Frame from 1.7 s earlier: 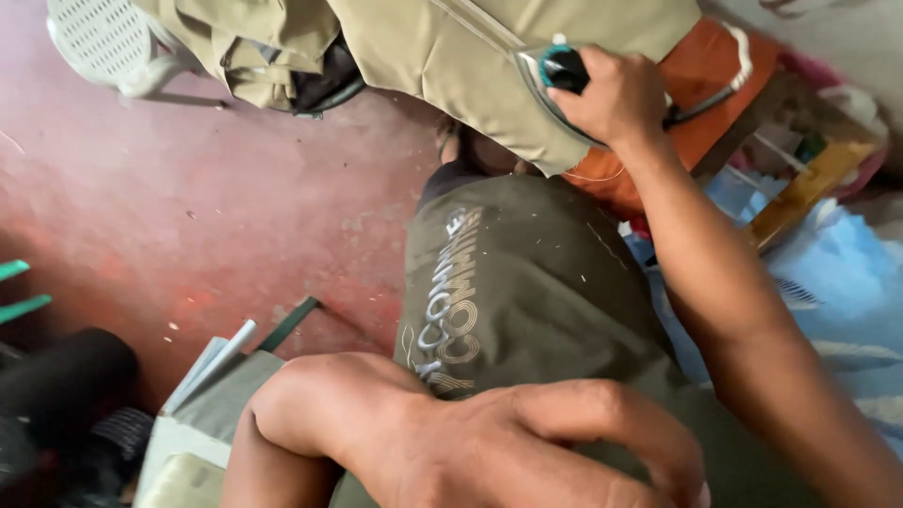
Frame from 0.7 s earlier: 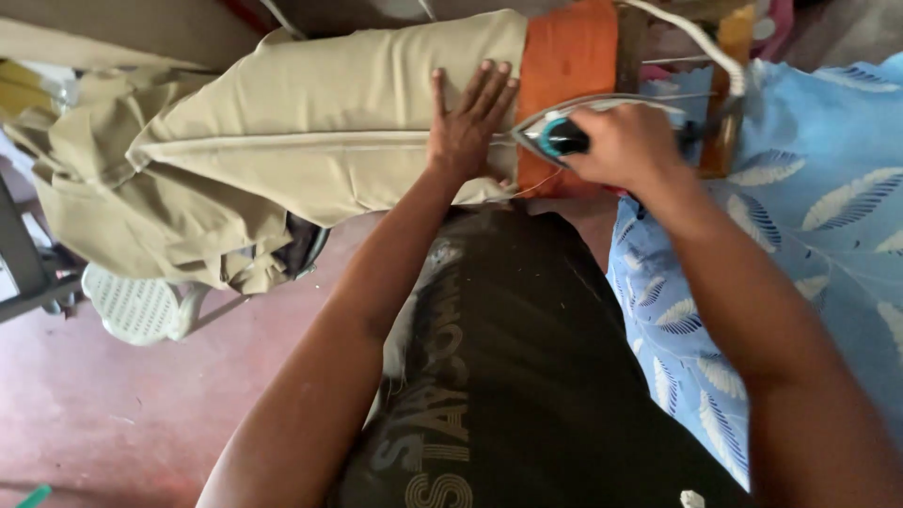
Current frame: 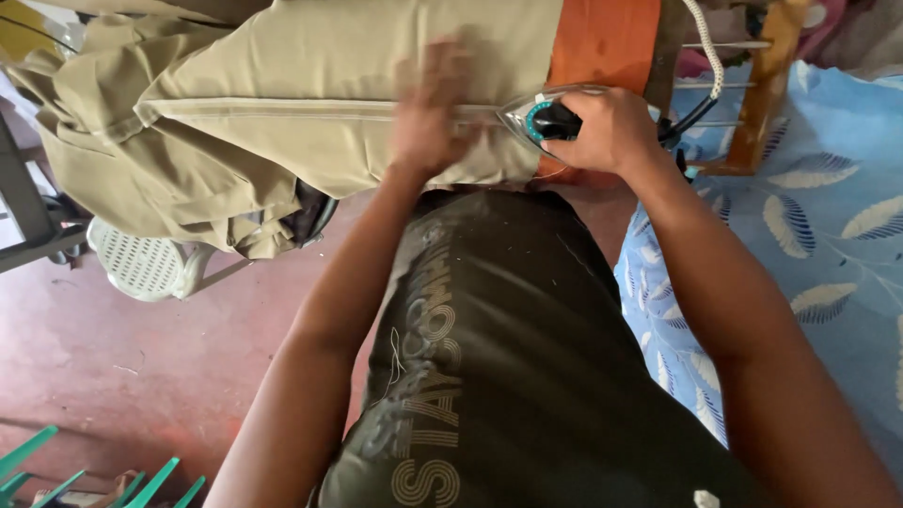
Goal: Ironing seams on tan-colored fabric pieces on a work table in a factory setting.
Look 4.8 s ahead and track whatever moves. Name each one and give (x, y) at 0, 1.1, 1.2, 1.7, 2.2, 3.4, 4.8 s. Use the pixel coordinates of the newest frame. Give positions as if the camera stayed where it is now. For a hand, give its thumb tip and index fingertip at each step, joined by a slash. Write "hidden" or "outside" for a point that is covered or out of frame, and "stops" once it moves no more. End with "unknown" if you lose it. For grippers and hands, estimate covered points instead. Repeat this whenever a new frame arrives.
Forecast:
clothes iron with teal dial: (578, 123) (495, 113) (489, 107) (466, 112) (439, 110) (517, 123) (425, 106)
left hand: (476, 129)/(461, 55) (301, 87)/(213, 81) (299, 89)/(213, 82) (288, 92)/(216, 80) (320, 98)/(210, 79) (314, 101)/(205, 83) (316, 96)/(248, 83)
right hand: (549, 142)/(559, 112) (456, 132)/(491, 117) (450, 131)/(488, 115) (421, 139)/(461, 103) (412, 124)/(433, 102) (488, 133)/(514, 131) (391, 119)/(408, 104)

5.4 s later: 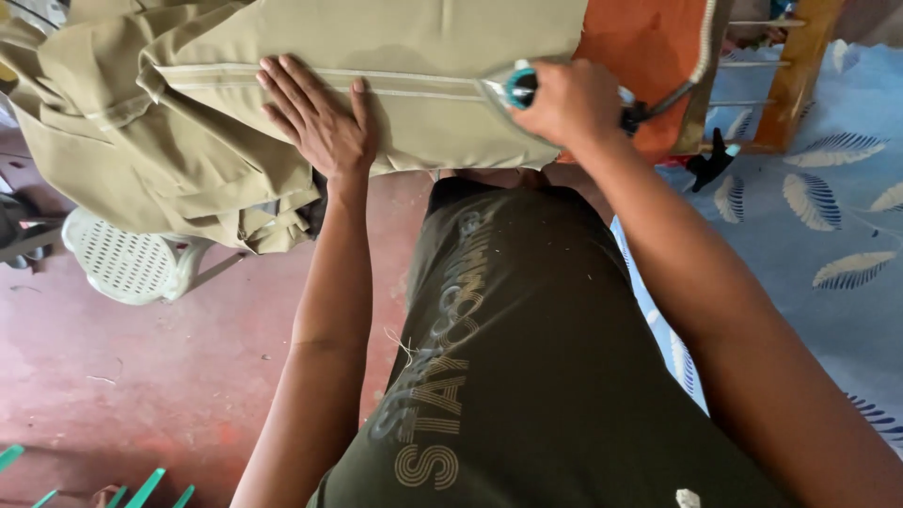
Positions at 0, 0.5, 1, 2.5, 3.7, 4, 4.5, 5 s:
clothes iron with teal dial: (553, 96) (588, 106) (583, 114) (578, 104) (525, 103) (505, 102) (575, 107) (478, 95)
left hand: (357, 79)/(281, 61) (357, 81)/(281, 62) (357, 82)/(281, 63) (469, 133)/(436, 75) (394, 88)/(338, 70) (377, 82)/(334, 70) (423, 79)/(328, 74) (344, 65)/(255, 65)
right hand: (511, 101)/(533, 94) (549, 113)/(570, 103) (544, 124)/(571, 105) (576, 70)/(585, 73) (487, 102)/(491, 81) (465, 109)/(477, 74) (541, 118)/(556, 94) (444, 109)/(446, 65)

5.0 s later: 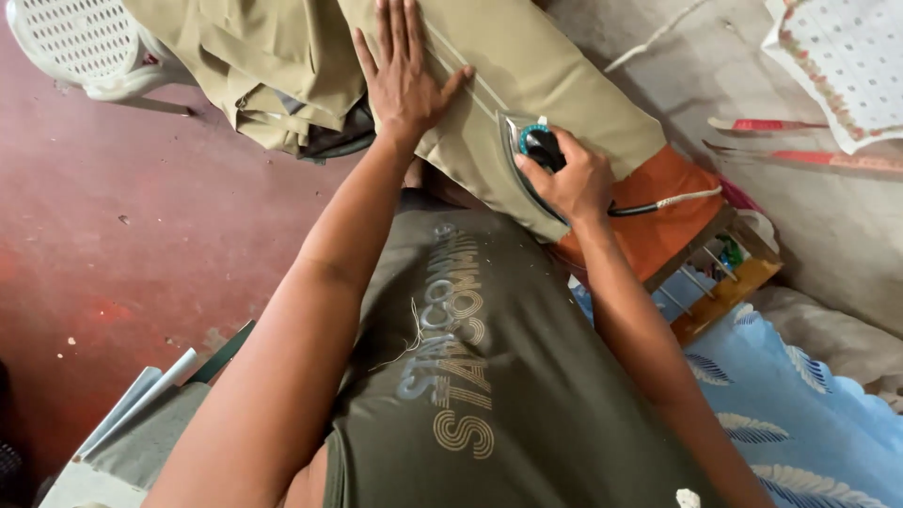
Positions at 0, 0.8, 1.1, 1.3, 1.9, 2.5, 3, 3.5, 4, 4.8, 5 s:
clothes iron with teal dial: (550, 167) (487, 88) (535, 145) (564, 177) (486, 91) (542, 153) (528, 132) (478, 76) (552, 159) (667, 292) (631, 243)
left hand: (475, 63)/outside outside outside (435, 14)/outside (417, 1)/outside (408, 2)/outside (417, 11)/outside (401, 7)/outside (412, 27)/outside (607, 210)/(627, 151) (469, 67)/(433, 21)
right hand: (521, 155)/(544, 128) (453, 80)/(488, 61) (507, 138)/(533, 108) (538, 166)/(570, 148) (462, 88)/(488, 59) (519, 150)/(548, 134) (503, 126)/(532, 106) (449, 77)/(475, 47) (518, 149)/(543, 158) (646, 282)/(673, 282) (608, 236)/(638, 232)

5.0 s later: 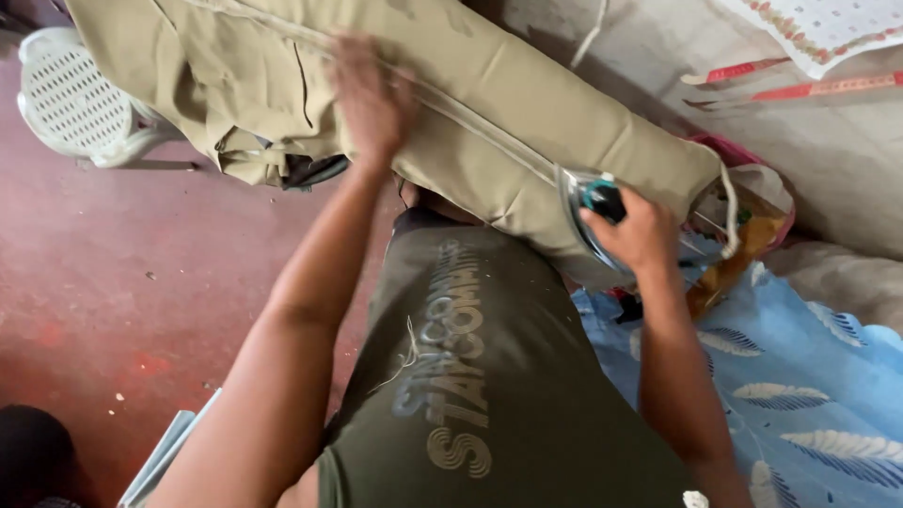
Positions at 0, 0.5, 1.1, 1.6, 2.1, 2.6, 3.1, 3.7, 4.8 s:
clothes iron with teal dial: (610, 217) (556, 171) (471, 101) (413, 64) (513, 141) (570, 179) (487, 117) (401, 59) (589, 188)
left hand: (415, 72)/(371, 35) (368, 44)/(287, 2) (358, 26)/outside (337, 25)/outside (372, 46)/outside (363, 44)/outside (347, 27)/outside (320, 2)/outside (450, 142)/(433, 86)
right hand: (584, 213)/(616, 205) (532, 167)/(567, 169) (444, 104)/(475, 93) (378, 74)/(405, 48) (482, 143)/(509, 128) (539, 179)/(571, 184) (457, 122)/(490, 120) (365, 74)/(396, 74) (557, 191)/(593, 198)

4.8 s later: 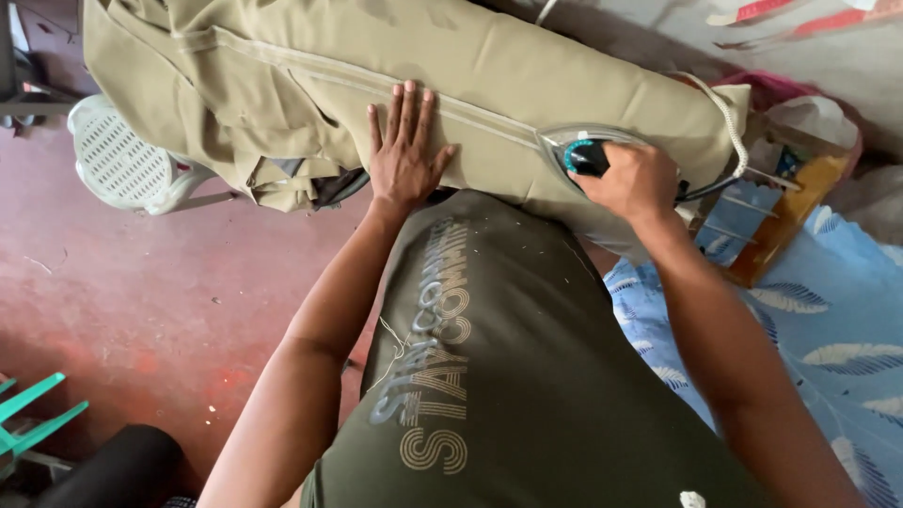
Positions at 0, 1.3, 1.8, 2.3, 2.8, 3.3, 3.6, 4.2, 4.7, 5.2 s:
clothes iron with teal dial: (607, 164) (451, 97) (399, 81) (486, 123) (546, 148) (524, 146) (496, 129) (420, 99) (510, 129) (582, 166)
left hand: (455, 145)/(429, 92) (368, 100)/(355, 63) (336, 89)/(320, 52) (361, 81)/(319, 53) (405, 84)/(317, 54) (395, 81)/(319, 53) (381, 74)/(322, 51) (329, 81)/(319, 59) (429, 139)/(415, 85) (440, 146)/(426, 92)
right hand: (574, 172)/(613, 173) (426, 113)/(463, 99) (375, 97)/(404, 79) (464, 136)/(491, 121) (516, 149)/(554, 146) (500, 151)/(535, 140) (473, 136)/(505, 123) (385, 110)/(420, 106) (465, 133)/(501, 129) (549, 173)/(577, 167)

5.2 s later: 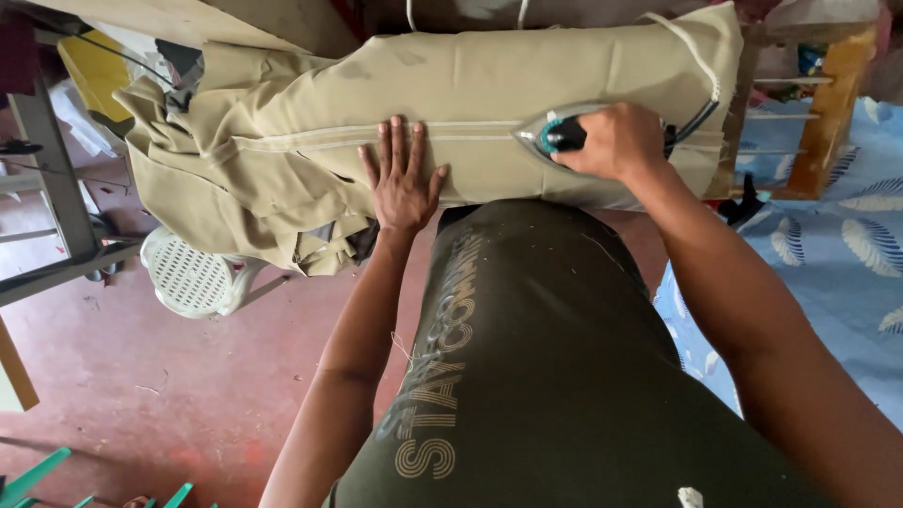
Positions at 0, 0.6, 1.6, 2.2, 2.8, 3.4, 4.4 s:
clothes iron with teal dial: (587, 137) (500, 137) (845, 147) (788, 128) (737, 169) stops
tan trousers: (416, 137) (416, 137) (454, 154) (385, 295) (310, 449) (265, 467) (192, 157)
tan fabric piece: hidden hidden hidden hidden (254, 222) (254, 222) (544, 162)
left hand: (447, 167)/(420, 124) (440, 165)/(419, 125) (354, 222)/(374, 246) unknown
right hand: (558, 155)/(584, 141) (472, 157)/(488, 144) (815, 109)/(867, 114) (768, 98)/(795, 92) (641, 37)/outside (253, 235)/(243, 207) (579, 179)/(594, 158)

